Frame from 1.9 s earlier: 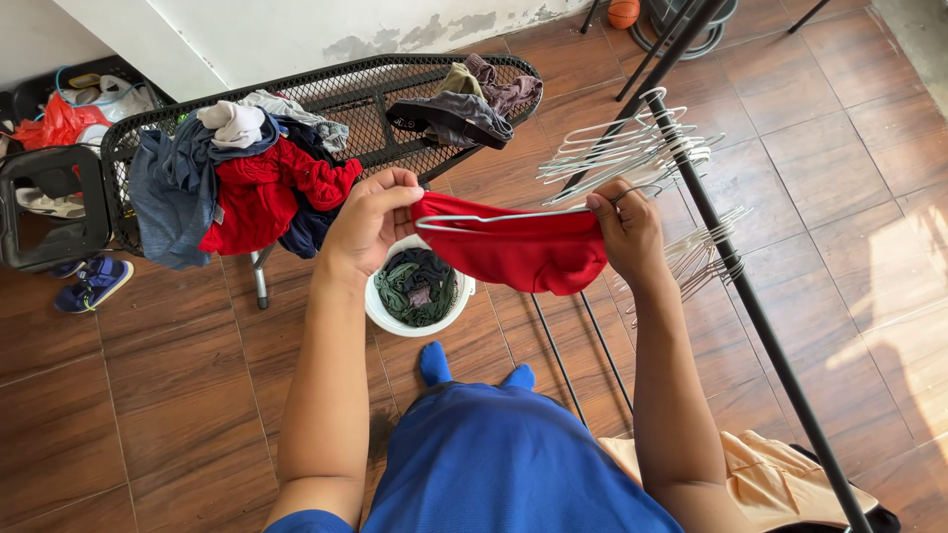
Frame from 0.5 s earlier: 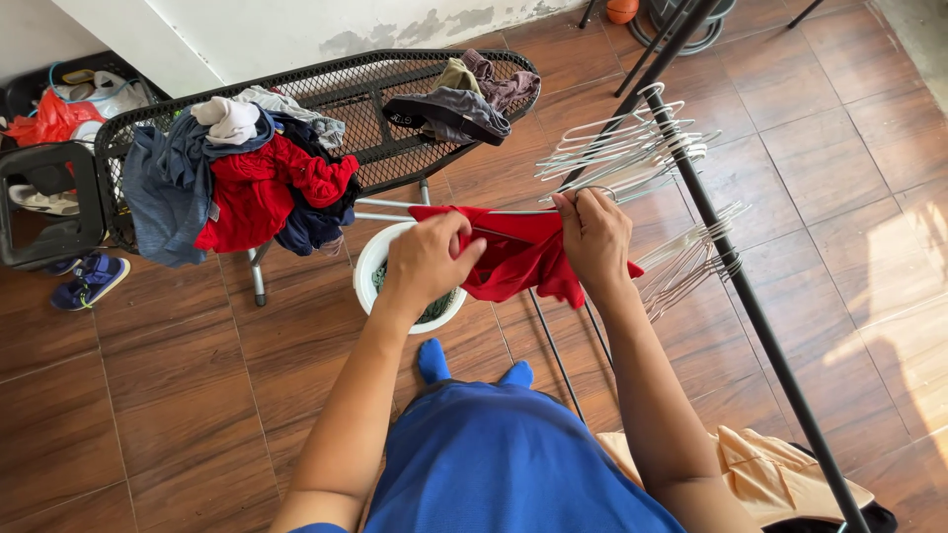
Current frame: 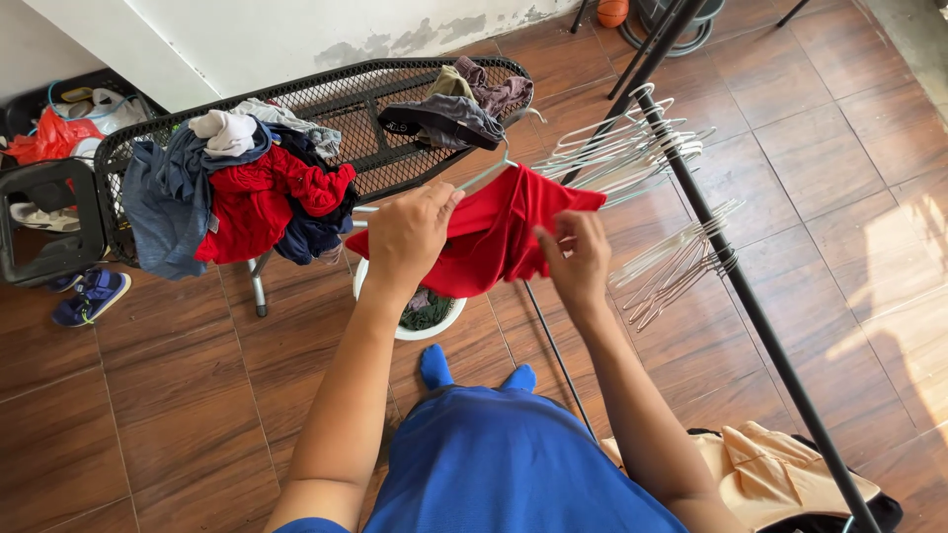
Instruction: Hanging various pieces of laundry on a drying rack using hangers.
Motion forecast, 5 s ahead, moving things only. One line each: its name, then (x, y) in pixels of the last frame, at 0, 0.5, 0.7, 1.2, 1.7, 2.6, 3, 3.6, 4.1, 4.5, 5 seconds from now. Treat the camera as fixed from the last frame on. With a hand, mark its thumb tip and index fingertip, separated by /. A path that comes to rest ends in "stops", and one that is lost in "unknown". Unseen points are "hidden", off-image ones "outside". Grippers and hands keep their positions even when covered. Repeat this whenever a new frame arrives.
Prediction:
red shirt with logo: (489, 232) (511, 234) (523, 238) (480, 255) (486, 248) (472, 224) (478, 237) (482, 240) (510, 166) (536, 148) (469, 137)
pale green wire hanger: (481, 178) (457, 176) (445, 194) (486, 198) (558, 176) (551, 161) (573, 172) (532, 176) (476, 66) (459, 26) (277, 68)
left hand: (462, 192)/(450, 200) (414, 189)/(403, 200) (407, 208)/(399, 212) (440, 210)/(430, 209) (419, 247)/(409, 218) (383, 198)/(375, 169) (354, 188)/(363, 179) (406, 208)/(405, 183) (409, 152)/(401, 167) (394, 148)/(387, 168) (295, 143)/(298, 155)
right hand: (538, 230)/(554, 220) (642, 196)/(640, 193) (664, 174)/(662, 171) (524, 214)/(523, 212) (583, 194)/(573, 172) (590, 178)/(583, 163) (602, 182)/(598, 167) (567, 190)/(561, 173) (532, 232)/(537, 233) (488, 243)/(491, 215) (587, 212)/(585, 206)

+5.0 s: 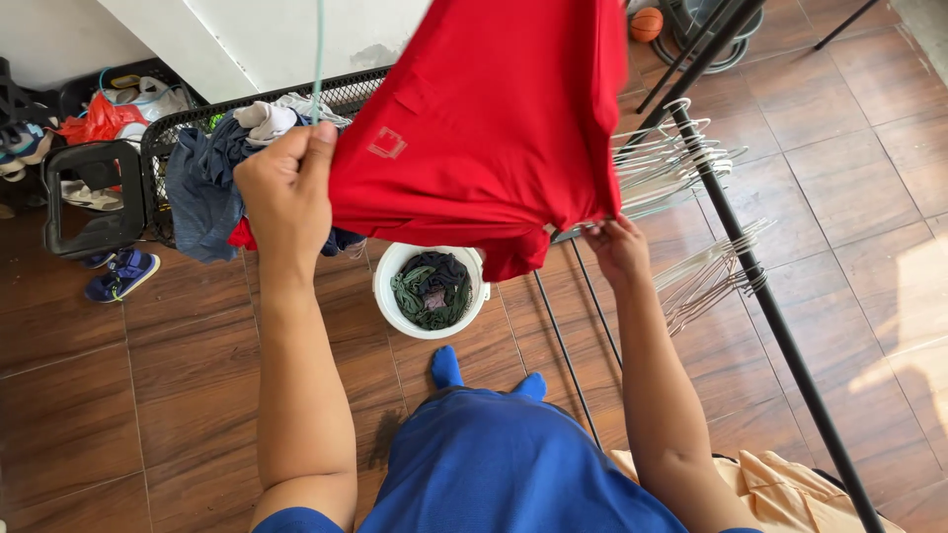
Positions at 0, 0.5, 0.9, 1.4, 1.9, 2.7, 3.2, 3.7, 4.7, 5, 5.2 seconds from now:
red shirt with logo: (496, 133) (515, 156) (500, 161) (471, 178) (462, 175) (445, 171) (462, 182) (518, 234) (598, 370) (629, 432) (676, 445)
pale green wire hanger: (320, 52) (426, 48) (365, 54) (376, 56) (372, 57) (311, 67) (428, 70) (518, 185) (731, 464) (803, 526) (836, 532)
left hand: (331, 125)/(333, 137) (397, 116)/(391, 135) (349, 111)/(338, 144) (350, 142)/(346, 165) (346, 139)/(339, 166) (309, 114)/(307, 143) (371, 136)/(363, 154) (444, 236)/(430, 246) (618, 483)/(583, 461) (684, 528)/(650, 513) outside/(699, 515)
right hand: (606, 218)/(604, 211) (573, 223)/(555, 205) (569, 267)/(567, 255) (593, 273)/(584, 263) (587, 273)/(571, 271) (597, 270)/(590, 267) (540, 297)/(546, 285) (581, 223)/(600, 207) (635, 382)/(641, 366) (682, 421)/(675, 409) (740, 452)/(727, 434)

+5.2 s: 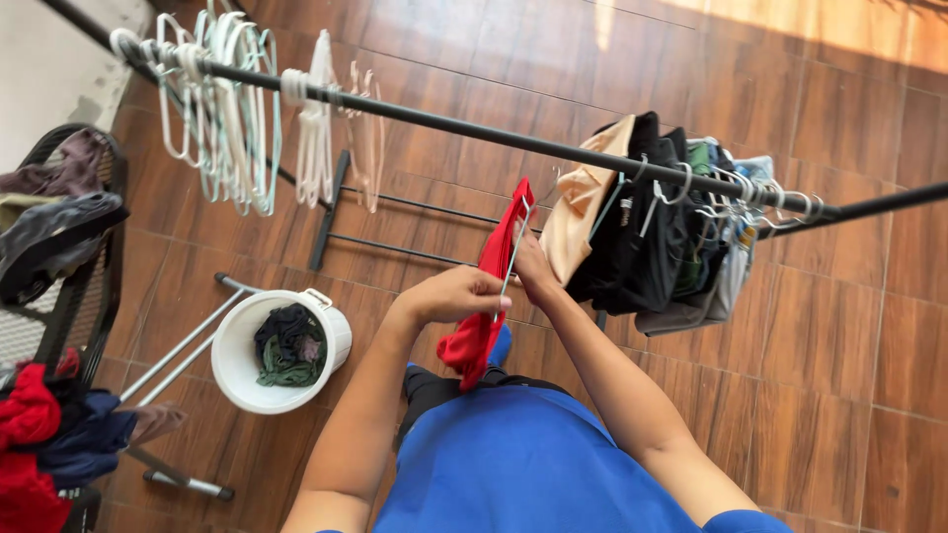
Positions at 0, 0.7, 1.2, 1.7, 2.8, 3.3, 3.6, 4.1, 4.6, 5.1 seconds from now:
red shirt with logo: (493, 266) (541, 190) (557, 219) stops
pale green wire hanger: (520, 237) (569, 176) (557, 216) stops
small red garment: (27, 452) (27, 452) (27, 452) (27, 452) (45, 499) (23, 476) (17, 457) (46, 441) (101, 381) (70, 372)
left hand: (509, 308)/(494, 315) (544, 248)/(544, 243) (448, 272)/(445, 265) (278, 348)/(277, 344) (98, 473)/(63, 494) (36, 504)/(34, 523) outside outside outside outside
right hand: (513, 225)/(502, 222) (542, 239)/(550, 213) (447, 249)/(439, 237) (272, 343)/(262, 340) (85, 464)/(47, 466) outside outside outside (47, 382)/(46, 391) outside

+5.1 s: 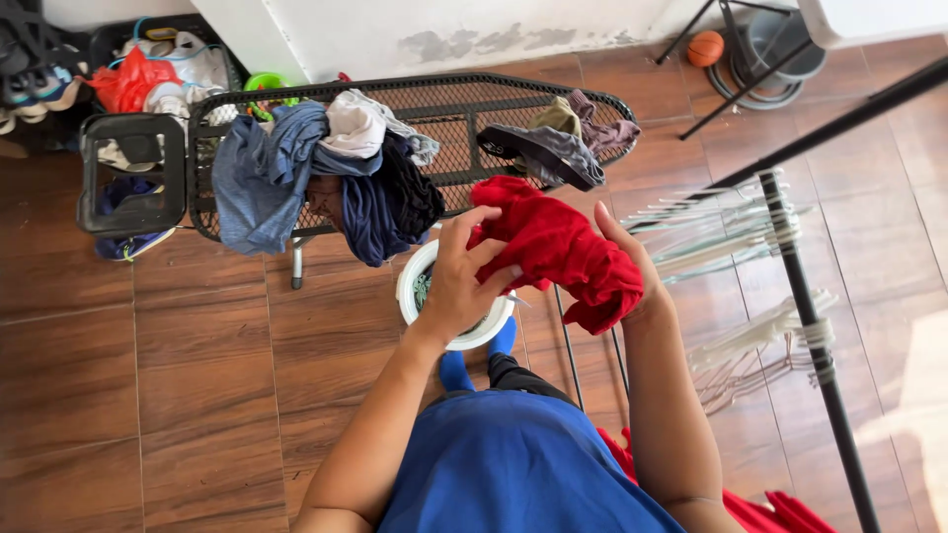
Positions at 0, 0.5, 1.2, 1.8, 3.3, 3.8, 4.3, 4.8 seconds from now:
small red garment: (560, 252) (535, 275) (532, 256) (513, 277) (606, 332) (640, 342) (647, 326) (629, 318)
pale green wire hanger: hidden hidden hidden hidden (699, 271) (702, 292) (700, 295) (691, 297)
left hand: (521, 274)/(509, 247) (508, 272)/(484, 237) (451, 243)/(442, 243) (440, 260)/(432, 256) (593, 330)/(606, 322) (666, 317)/(659, 316) (669, 295)/(660, 290) (669, 296)/(651, 295)
right hand: (602, 209)/(550, 217) (622, 264)/(618, 252) (624, 225)/(639, 226) (625, 210)/(634, 207) (717, 265)/(706, 269) (724, 274)/(715, 277) (726, 275)/(719, 278) (731, 277)/(722, 276)

